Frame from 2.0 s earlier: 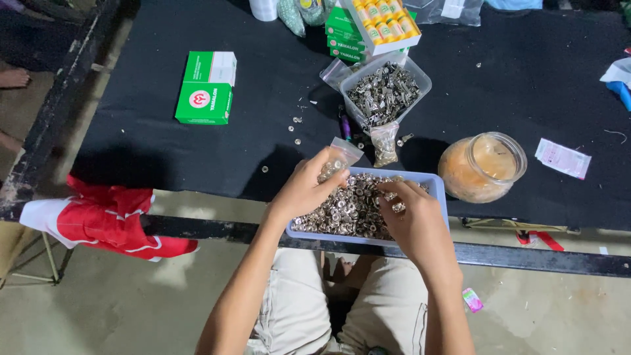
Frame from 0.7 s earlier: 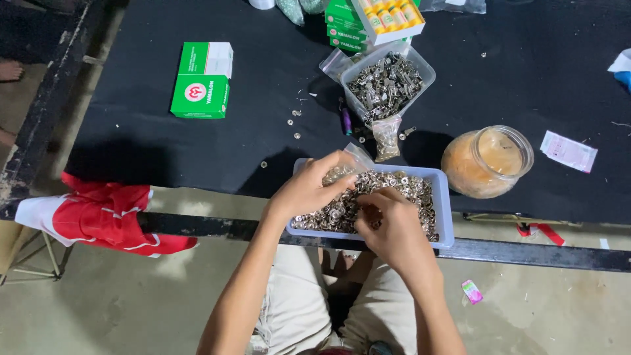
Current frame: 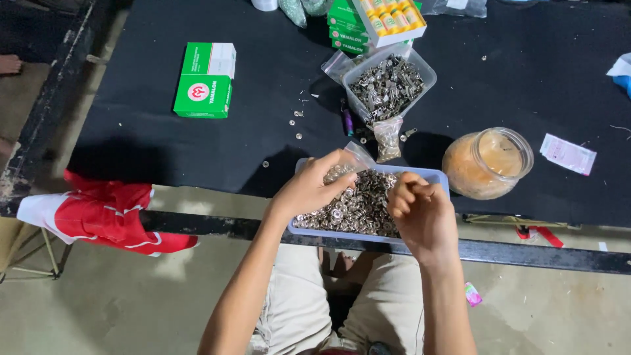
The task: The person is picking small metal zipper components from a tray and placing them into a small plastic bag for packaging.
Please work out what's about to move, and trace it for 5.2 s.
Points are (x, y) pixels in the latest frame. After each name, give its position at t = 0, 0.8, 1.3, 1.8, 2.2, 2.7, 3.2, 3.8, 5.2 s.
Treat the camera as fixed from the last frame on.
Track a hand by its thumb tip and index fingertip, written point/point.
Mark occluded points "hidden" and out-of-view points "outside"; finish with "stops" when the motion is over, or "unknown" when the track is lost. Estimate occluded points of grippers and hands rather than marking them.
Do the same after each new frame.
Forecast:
small clear zip bag of metal parts: (348, 165) (349, 166) (348, 165) (348, 166) (347, 175) stops
left hand: (354, 181)/(359, 168) (354, 180)/(361, 168) (352, 181)/(358, 174) (355, 180)/(359, 169) (363, 181)/(364, 159) (358, 186)/(359, 177) (359, 187)/(358, 177) stops
right hand: (414, 190)/(406, 181) (368, 211)/(367, 196) (379, 217)/(374, 205) (409, 188)/(395, 183) (380, 222)/(378, 215) (380, 218)/(376, 212) (365, 224)/(357, 214) (369, 213)/(367, 207) (374, 219)/(367, 211)

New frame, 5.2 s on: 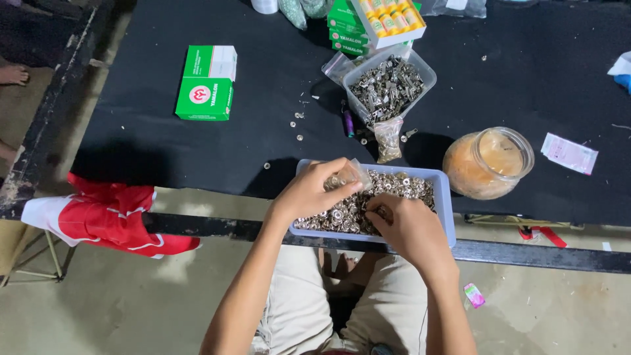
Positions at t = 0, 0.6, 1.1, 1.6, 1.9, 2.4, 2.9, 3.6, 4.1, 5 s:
small clear zip bag of metal parts: (348, 177) (341, 184) (342, 184) (341, 183) (340, 183) (339, 182) (340, 185) (349, 192) stops
left hand: (365, 188)/(358, 175) (363, 206)/(363, 183) (367, 206)/(361, 190) (365, 204)/(360, 188) (365, 205)/(360, 189) (363, 200)/(359, 187) (363, 201)/(347, 200) (364, 212)/(360, 195) stops
right hand: (375, 218)/(368, 209) (365, 202)/(363, 196) (363, 215)/(363, 200) (364, 208)/(363, 195) (364, 208)/(362, 194) (364, 208)/(361, 194) (365, 207)/(365, 197) (378, 203)/(374, 179) (401, 201)/(389, 175) (374, 196)/(374, 188)

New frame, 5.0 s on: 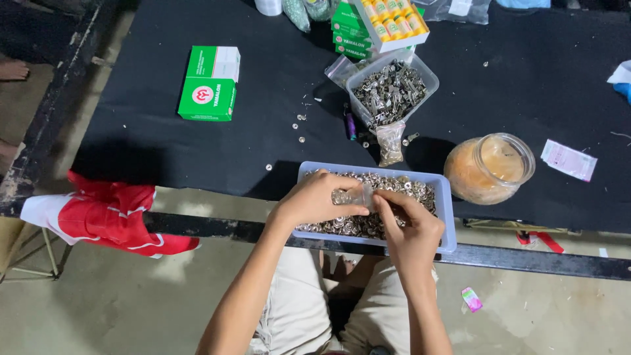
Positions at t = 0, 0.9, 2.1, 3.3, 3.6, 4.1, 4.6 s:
small clear zip bag of metal parts: (353, 196) (355, 195) (341, 162) (330, 161) (340, 160) (343, 235) (335, 297)
left hand: (367, 213)/(365, 193) (369, 214)/(362, 200) (356, 172)/(350, 166) (325, 152)/(342, 133) (338, 159)/(348, 136) (331, 232)/(356, 207) (350, 298)/(356, 294)
right hand: (377, 199)/(378, 191) (385, 214)/(383, 179) (352, 213)/(352, 191) (322, 223)/(339, 187) (335, 213)/(335, 198) (402, 219)/(388, 202) (385, 221)/(386, 207)

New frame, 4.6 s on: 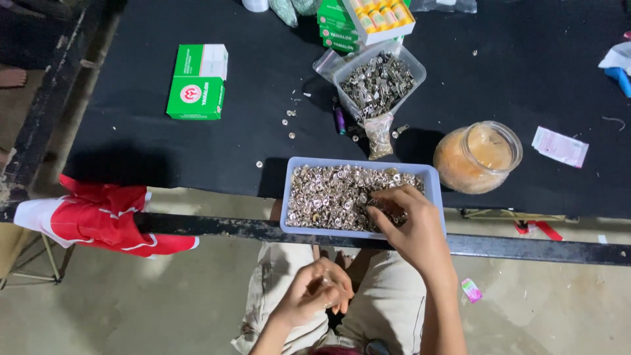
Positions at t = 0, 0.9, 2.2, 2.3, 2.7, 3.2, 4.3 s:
small clear zip bag of metal parts: (322, 287) (324, 133) (344, 132) (344, 133) (344, 131) (348, 133) (340, 140)
left hand: (337, 288)/(343, 283) (335, 115)/(348, 117) (352, 118)/(367, 126) (348, 112)/(370, 127) (348, 111)/(370, 126) (352, 120)/(367, 120) (352, 118)/(363, 125)
right hand: (370, 210)/(371, 197) (368, 182)/(358, 179) (362, 185)/(354, 172) (358, 189)/(348, 175) (356, 173)/(354, 171) (370, 115)/(365, 114) (353, 169)/(352, 173)

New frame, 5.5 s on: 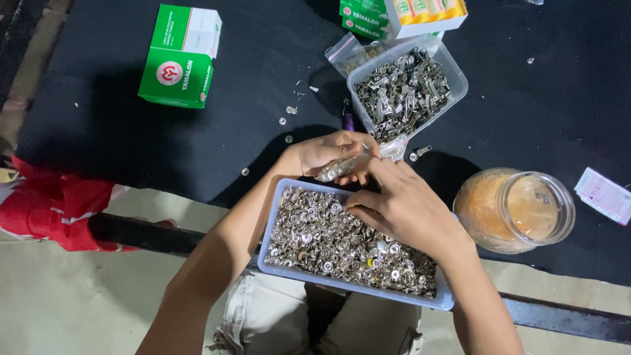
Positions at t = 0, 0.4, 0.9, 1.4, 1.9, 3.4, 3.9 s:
left hand: (359, 142)/(377, 156) (359, 140)/(379, 154) (358, 149)/(378, 157) (357, 172)/(375, 172) (358, 186)/(370, 183) (360, 155)/(375, 162) (363, 157)/(380, 163)
right hand: (346, 206)/(348, 203) (352, 211)/(351, 201) (360, 196)/(360, 190) (377, 164)/(386, 172) (369, 169)/(369, 160) (360, 216)/(358, 206) (357, 209)/(354, 205)

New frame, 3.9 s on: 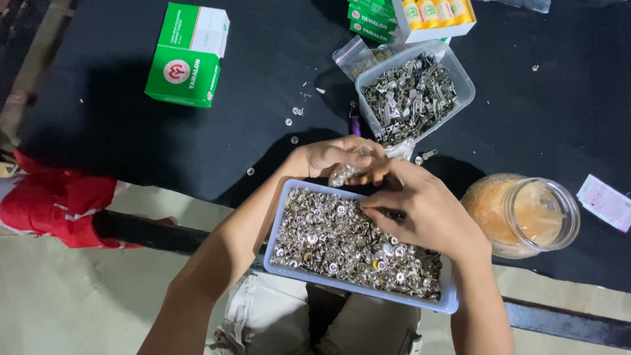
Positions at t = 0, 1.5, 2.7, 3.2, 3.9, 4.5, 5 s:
small clear zip bag of metal parts: (349, 169) (357, 171) (348, 145) (355, 144) (346, 157) (349, 163) (348, 182)
left hand: (370, 160)/(387, 166) (368, 173)/(388, 179) (363, 123)/(377, 130) (354, 111)/(387, 140) (354, 132)/(381, 149) (359, 143)/(384, 160) (370, 180)/(366, 183)
right hand: (365, 212)/(362, 208) (378, 171)/(387, 163) (374, 227)/(380, 227) (367, 235)/(372, 227) (347, 228)/(336, 217) (357, 232)/(356, 224) (370, 194)/(376, 190)

